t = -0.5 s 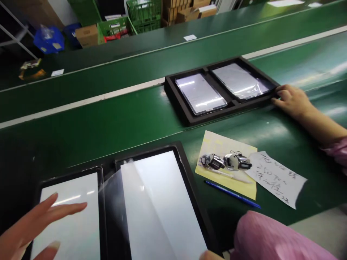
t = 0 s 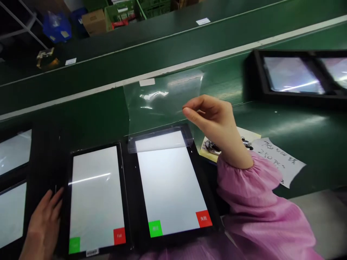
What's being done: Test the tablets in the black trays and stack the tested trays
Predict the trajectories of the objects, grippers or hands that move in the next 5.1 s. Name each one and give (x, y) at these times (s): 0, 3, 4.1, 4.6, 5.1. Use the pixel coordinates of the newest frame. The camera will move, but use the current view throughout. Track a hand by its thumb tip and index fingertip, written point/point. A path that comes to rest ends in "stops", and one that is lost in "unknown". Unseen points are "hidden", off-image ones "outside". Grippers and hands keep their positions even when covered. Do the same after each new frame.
clear protective film: (164, 108) (172, 199) (173, 182) stops
left hand: (75, 217)/(49, 192) (165, 253)/(175, 233) (151, 202)/(155, 176) (152, 204)/(155, 179) (148, 187)/(145, 143)
right hand: (181, 108)/(184, 111) (170, 149)/(181, 141) (167, 129)/(172, 131) (168, 128)/(171, 131) (161, 157)/(152, 145)

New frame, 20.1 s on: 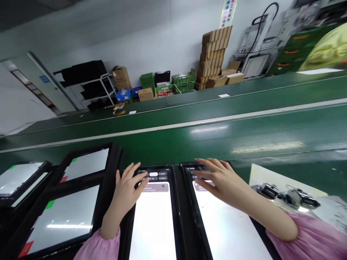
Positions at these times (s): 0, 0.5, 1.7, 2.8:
black tray with two tablets: (185, 217) (185, 217) (185, 217) (181, 152)
clear protective film: (225, 217) (225, 217) (225, 217) (210, 149)
clear protective film: (153, 217) (153, 217) (153, 217) (155, 151)
left hand: (144, 177)/(147, 172) (145, 178)/(148, 174) (161, 187)/(161, 175) (132, 147)/(140, 156)
right hand: (198, 176)/(192, 173) (197, 174)/(192, 175) (229, 171)/(228, 153) (231, 149)/(225, 153)

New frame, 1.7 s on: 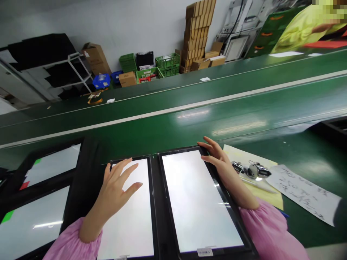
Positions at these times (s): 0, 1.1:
black tray with two tablets: (160, 204) (156, 140)
clear protective film: (198, 199) (185, 134)
clear protective film: (127, 209) (128, 142)
left hand: (136, 179)/(137, 166) (102, 140)/(115, 149)
right hand: (201, 155)/(202, 137) (205, 132)/(200, 137)

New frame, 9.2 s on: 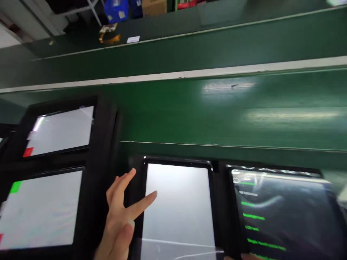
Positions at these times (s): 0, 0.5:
left hand: (127, 217)/(148, 194) (127, 198)/(155, 175)

